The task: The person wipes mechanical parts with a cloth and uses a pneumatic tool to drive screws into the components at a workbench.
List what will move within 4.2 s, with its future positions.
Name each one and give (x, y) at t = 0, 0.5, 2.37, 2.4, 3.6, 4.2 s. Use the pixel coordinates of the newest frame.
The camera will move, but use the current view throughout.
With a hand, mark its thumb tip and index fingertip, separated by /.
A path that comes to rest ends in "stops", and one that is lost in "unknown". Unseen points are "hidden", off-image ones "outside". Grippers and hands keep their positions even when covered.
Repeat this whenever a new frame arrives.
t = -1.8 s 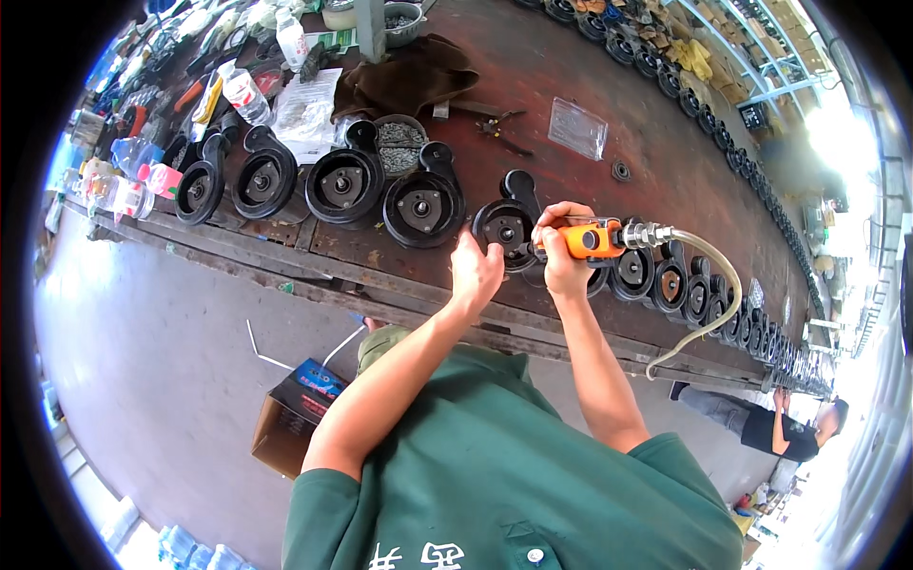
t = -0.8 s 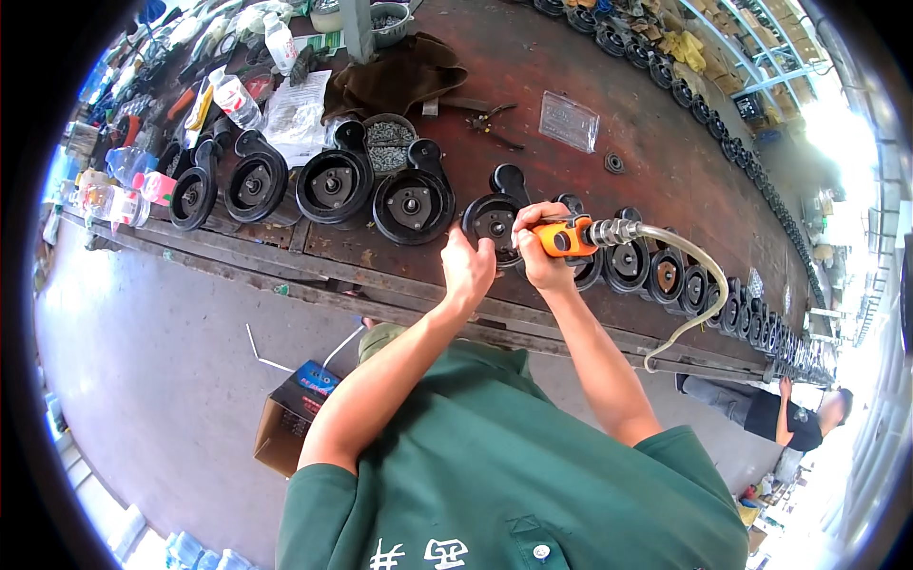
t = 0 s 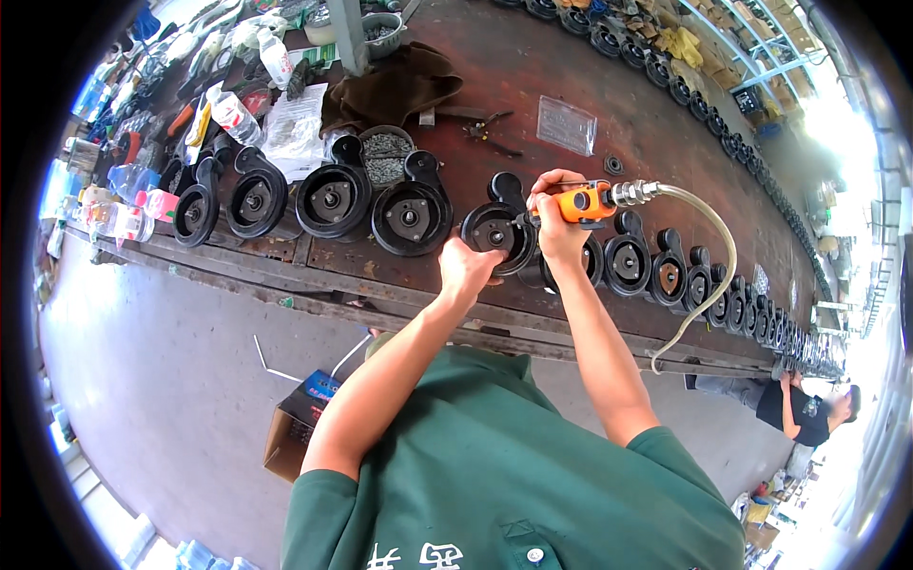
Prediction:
orange pneumatic screwdriver: (586, 202) (572, 197) (675, 291) (673, 285) (652, 233) (629, 218)
left hand: (504, 253)/(480, 231) (505, 253)/(478, 233) (555, 276)/(563, 243) (557, 276)/(562, 243) (553, 273)/(548, 252) (553, 271)/(547, 258)
right hand: (541, 193)/(549, 177) (525, 196)/(532, 183) (644, 272)/(656, 261) (640, 266)/(653, 255) (618, 222)/(628, 211) (597, 216)/(605, 205)

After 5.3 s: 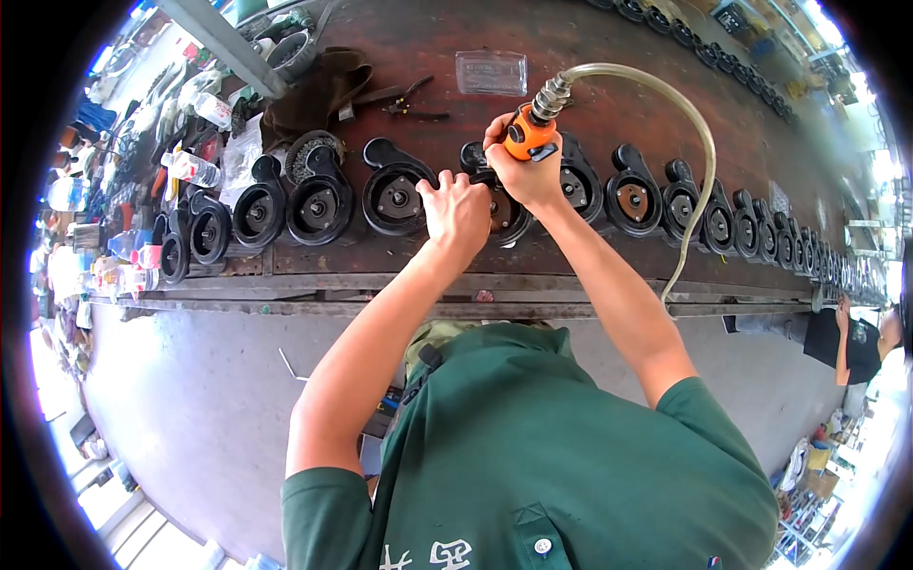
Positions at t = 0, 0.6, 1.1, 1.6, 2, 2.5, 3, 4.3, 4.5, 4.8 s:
orange pneumatic screwdriver: (531, 133) (570, 172) (568, 176) (561, 186) (555, 186) (551, 179) (537, 165) (496, 167) (497, 163) (513, 166)
right hand: (490, 145)/(489, 133) (517, 183)/(521, 165) (518, 183)/(524, 167) (509, 193)/(517, 178) (506, 193)/(509, 177) (505, 186)/(508, 170) (484, 174)/(488, 154) (454, 183)/(457, 168) (457, 178)/(455, 163) (468, 179)/(469, 166)

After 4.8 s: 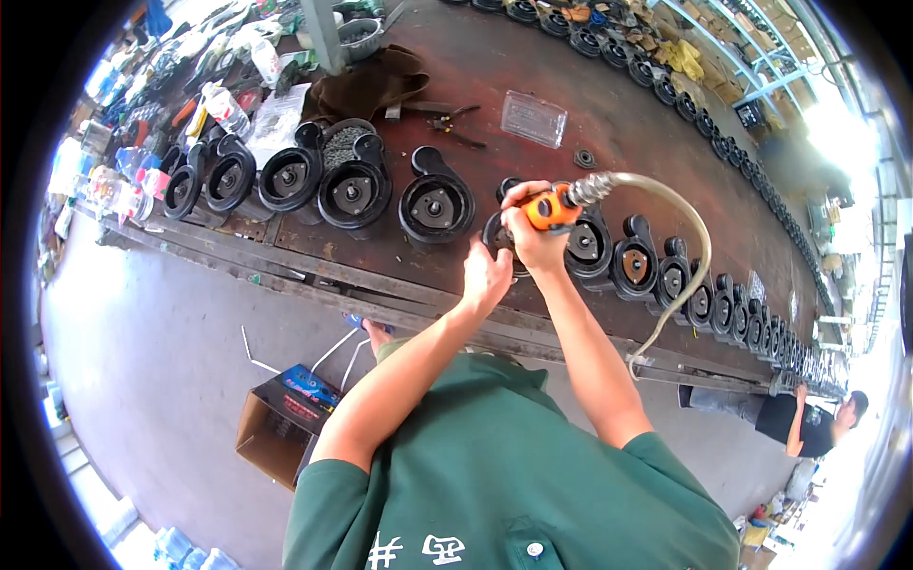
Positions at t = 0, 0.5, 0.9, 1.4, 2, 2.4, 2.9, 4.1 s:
orange pneumatic screwdriver: (552, 208) (568, 214) (598, 264) (599, 251) (585, 245) (599, 186) (601, 192) (578, 199)
right hand: (508, 208)/(514, 197) (521, 211)/(528, 197) (554, 247)/(566, 231) (558, 238)/(568, 224) (542, 236)/(550, 218) (558, 181)/(565, 167) (558, 186)/(565, 172) (536, 190)/(545, 176)

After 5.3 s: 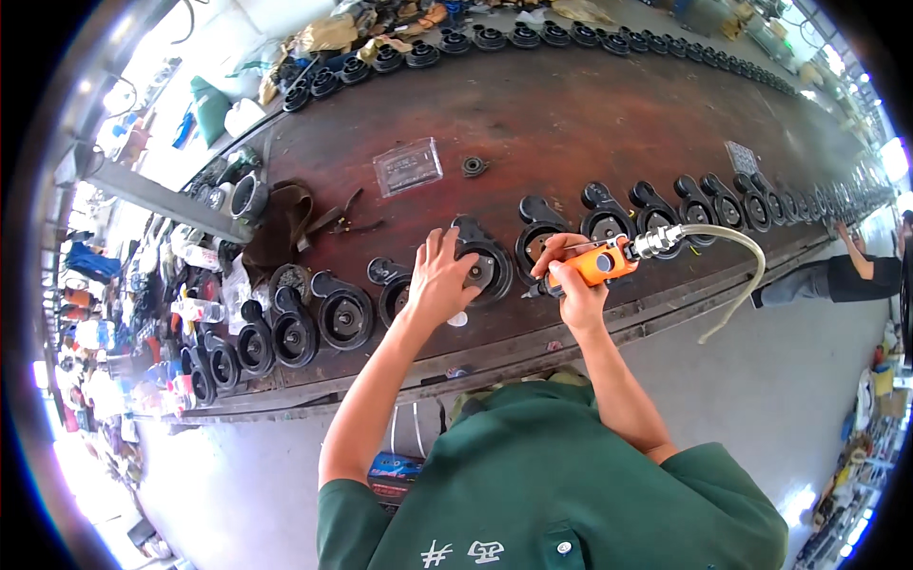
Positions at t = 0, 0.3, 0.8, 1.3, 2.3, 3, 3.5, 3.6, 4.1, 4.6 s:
orange pneumatic screwdriver: (598, 264) (588, 256) (534, 228) (527, 222) (514, 202) (503, 203) (495, 201) (490, 202) (489, 197) (502, 218)
right hand: (555, 264)/(552, 244) (542, 260)/(539, 243) (488, 240)/(488, 224) (488, 233)/(486, 218) (477, 215)/(478, 202) (468, 219)/(470, 209) (462, 217)/(462, 208) (459, 218)/(459, 209) (461, 218)/(460, 213) (467, 228)/(465, 218)

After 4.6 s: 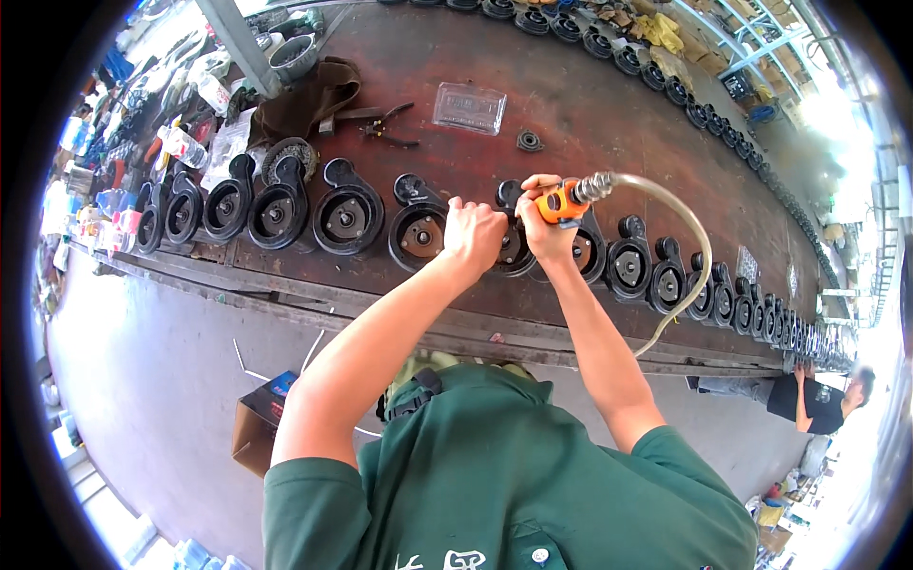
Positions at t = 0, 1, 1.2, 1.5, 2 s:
orange pneumatic screwdriver: (562, 201) (579, 213) (578, 215) (561, 228) (567, 226)
right hand: (523, 192)/(528, 182) (533, 216)/(537, 203) (534, 217)/(539, 204) (516, 229)/(524, 217) (522, 225)/(527, 211)

